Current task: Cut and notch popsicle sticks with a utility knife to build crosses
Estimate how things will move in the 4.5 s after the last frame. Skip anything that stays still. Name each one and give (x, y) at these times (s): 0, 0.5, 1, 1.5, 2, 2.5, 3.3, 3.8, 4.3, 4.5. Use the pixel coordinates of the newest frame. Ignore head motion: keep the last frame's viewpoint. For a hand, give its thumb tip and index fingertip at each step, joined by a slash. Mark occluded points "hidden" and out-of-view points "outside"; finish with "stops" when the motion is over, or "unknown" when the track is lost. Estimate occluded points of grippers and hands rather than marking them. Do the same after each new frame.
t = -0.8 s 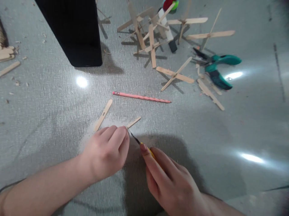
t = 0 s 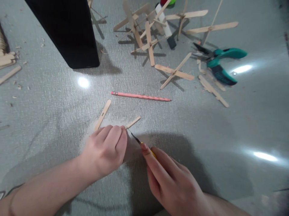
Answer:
yellow and black utility knife: (147, 149) (149, 150) (172, 134) (179, 133) (212, 133) (248, 149) (270, 154) (235, 173) (218, 170) (212, 160)
wooden popsicle stick: (130, 125) (126, 123) (147, 152) (150, 152) (165, 145) (179, 160) (189, 162) (172, 192) (171, 195) (154, 177)
left hand: (125, 135)/(125, 142) (121, 133)/(122, 137) unknown
right hand: (153, 164)/(145, 144) (158, 167)/(153, 149) (164, 147)/(169, 123) (165, 142)/(173, 126) (191, 141)/(206, 129) (217, 159)/(235, 142) (235, 165)/(255, 144) (200, 187)/(222, 164) (195, 183)/(201, 156) (200, 169)/(198, 145)

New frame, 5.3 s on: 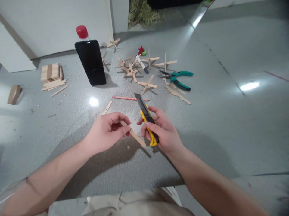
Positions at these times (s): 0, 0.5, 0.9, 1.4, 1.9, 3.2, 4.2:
yellow and black utility knife: (148, 121) (142, 128) (149, 121) (167, 126) (151, 135) (137, 131) (134, 128)
wooden popsicle stick: (134, 134) (134, 134) (124, 118) (125, 120) hidden (118, 126) (119, 126)
left hand: (131, 128)/(128, 126) (131, 129)/(128, 126) (123, 121)/(127, 114) (121, 131)/(122, 130) (121, 129)/(122, 119) (118, 131)/(127, 117) (119, 134)/(127, 118)
right hand: (144, 122)/(145, 110) (138, 135)/(137, 119) (147, 121)/(146, 111) (147, 124)/(150, 115) (136, 130)/(128, 121) (127, 133)/(120, 127) (127, 127)/(118, 126)

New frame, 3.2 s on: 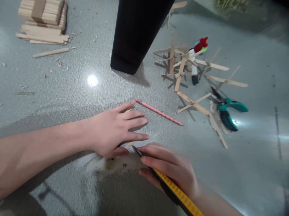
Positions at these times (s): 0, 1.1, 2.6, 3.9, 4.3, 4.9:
yellow and black utility knife: (172, 187) (169, 178) (163, 188) (166, 188) stops
right hand: (144, 168)/(140, 162) (146, 157)/(136, 155) (140, 162)/(134, 163) (140, 160)/(136, 162) (141, 159)/(132, 157) (143, 161)/(134, 161)

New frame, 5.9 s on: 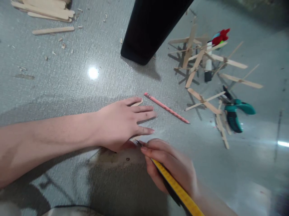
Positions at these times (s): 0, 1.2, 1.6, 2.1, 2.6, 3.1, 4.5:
yellow and black utility knife: hidden (237, 182) (221, 182) (198, 179) (185, 182) (198, 181) (187, 183)
wooden popsicle stick: (134, 139) (157, 133) (148, 134) (147, 135) (146, 136) (146, 136) hidden
left hand: (134, 146)/(152, 132) (149, 138)/(149, 128) (141, 148)/(160, 130) (143, 144)/(159, 130) (140, 140)/(157, 131) (139, 142)/(158, 131) unknown

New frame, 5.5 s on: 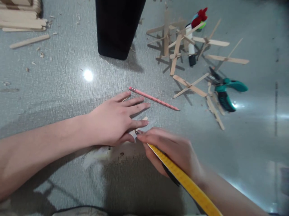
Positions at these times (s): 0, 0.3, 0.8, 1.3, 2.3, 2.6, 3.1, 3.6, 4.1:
yellow and black utility knife: (176, 172) (178, 175) (212, 169) (233, 167) (202, 167) (200, 169) (205, 166) (199, 175) (191, 169)
wooden popsicle stick: (137, 130) (137, 130) (140, 115) (135, 132) (135, 132) (135, 132) (135, 133) (141, 131) (143, 124)
left hand: (135, 137)/(146, 123) (134, 137)/(147, 124) (139, 143)/(141, 121) (130, 119)/(128, 123) (129, 119)/(128, 126) (128, 120)/(129, 125) (129, 122)/(131, 127) (134, 131)/(130, 133) (138, 133)/(137, 132)
right hand: (145, 148)/(137, 146) (144, 146)/(136, 150) (164, 145)/(157, 140) (182, 144)/(168, 134) (155, 143)/(150, 140) (154, 143)/(148, 140) (158, 142)/(153, 139) (164, 151)/(159, 143) (159, 144)/(155, 136)

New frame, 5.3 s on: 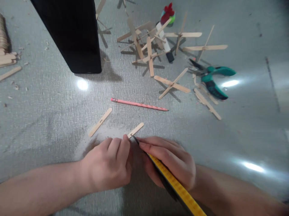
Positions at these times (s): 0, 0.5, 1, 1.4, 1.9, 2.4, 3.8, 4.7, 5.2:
yellow and black utility knife: (172, 180) (216, 183) (236, 189) (221, 198) (230, 182) (239, 173) hidden (234, 180) (231, 173)
wooden popsicle stick: (131, 134) (130, 132) (134, 134) (132, 138) (130, 135) (130, 138) (132, 136) (132, 142) (138, 148)
left hand: (129, 153)/(128, 144) (122, 136)/(123, 135) (126, 137)/(127, 133) (131, 142)/(127, 137) (128, 138)/(126, 133) (123, 144)/(126, 145) (123, 138)/(126, 139) (130, 146)/(129, 145) (132, 152)/(142, 154)
right hand: (149, 155)/(140, 150) (167, 159)/(152, 149) (164, 162)/(142, 141) (161, 170)/(145, 146) (164, 166)/(143, 140) (171, 160)/(150, 139) unknown

